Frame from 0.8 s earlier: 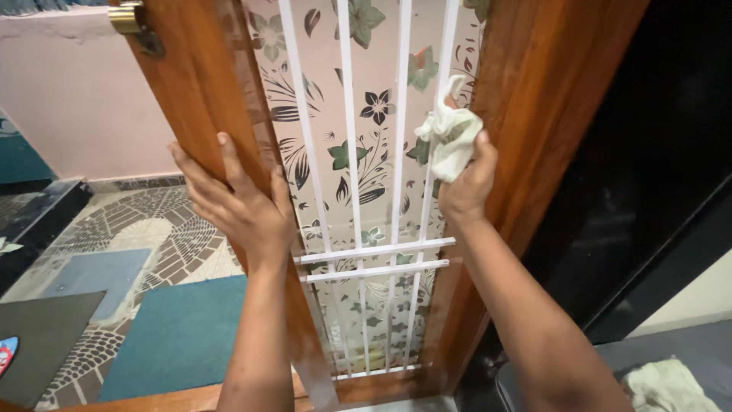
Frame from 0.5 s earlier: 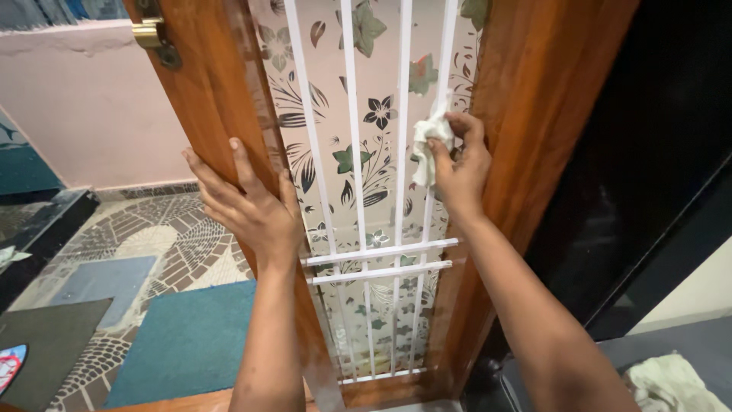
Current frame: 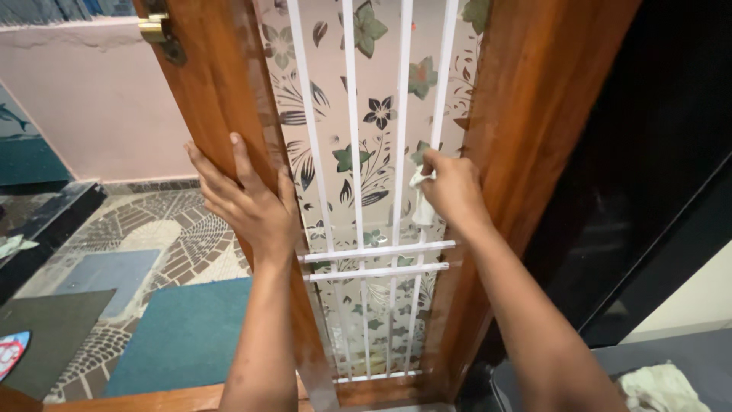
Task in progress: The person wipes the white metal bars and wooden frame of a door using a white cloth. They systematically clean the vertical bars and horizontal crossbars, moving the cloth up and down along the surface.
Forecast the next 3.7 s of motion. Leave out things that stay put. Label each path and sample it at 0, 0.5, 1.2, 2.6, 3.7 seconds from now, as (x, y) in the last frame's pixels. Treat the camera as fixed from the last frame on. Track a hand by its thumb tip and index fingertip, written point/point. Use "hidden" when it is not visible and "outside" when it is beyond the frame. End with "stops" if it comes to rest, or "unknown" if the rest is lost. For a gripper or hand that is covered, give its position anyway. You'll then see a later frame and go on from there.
white cleaning cloth: (423, 197) (435, 74) (416, 203) (366, 37) (367, 222)
left hand: (282, 166)/(233, 143) (283, 165)/(236, 140) (286, 163)/(239, 143) (344, 48)/(337, 10) (371, 223)/(361, 226)
right hand: (423, 177)/(426, 163) (447, 66)/(464, 60) (423, 202)/(436, 191) (434, 183)/(446, 138) (434, 182)/(442, 142)

